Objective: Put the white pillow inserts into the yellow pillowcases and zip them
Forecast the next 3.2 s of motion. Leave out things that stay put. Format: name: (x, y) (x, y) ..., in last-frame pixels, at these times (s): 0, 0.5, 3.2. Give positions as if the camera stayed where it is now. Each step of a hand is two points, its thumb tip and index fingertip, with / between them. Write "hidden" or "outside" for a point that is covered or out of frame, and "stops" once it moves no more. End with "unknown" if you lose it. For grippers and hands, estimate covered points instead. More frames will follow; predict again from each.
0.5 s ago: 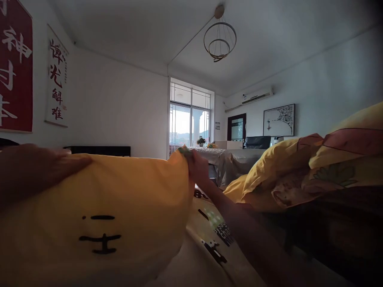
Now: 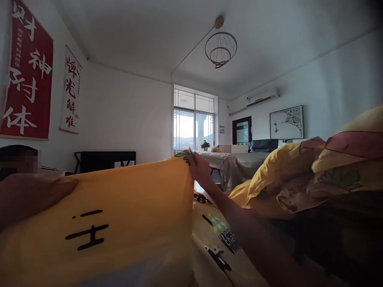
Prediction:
yellow pillowcase with black lettering: (108, 223) (120, 231) (98, 276)
right hand: (188, 155)/(191, 163) (181, 152)/(179, 158) (187, 223)/(188, 213)

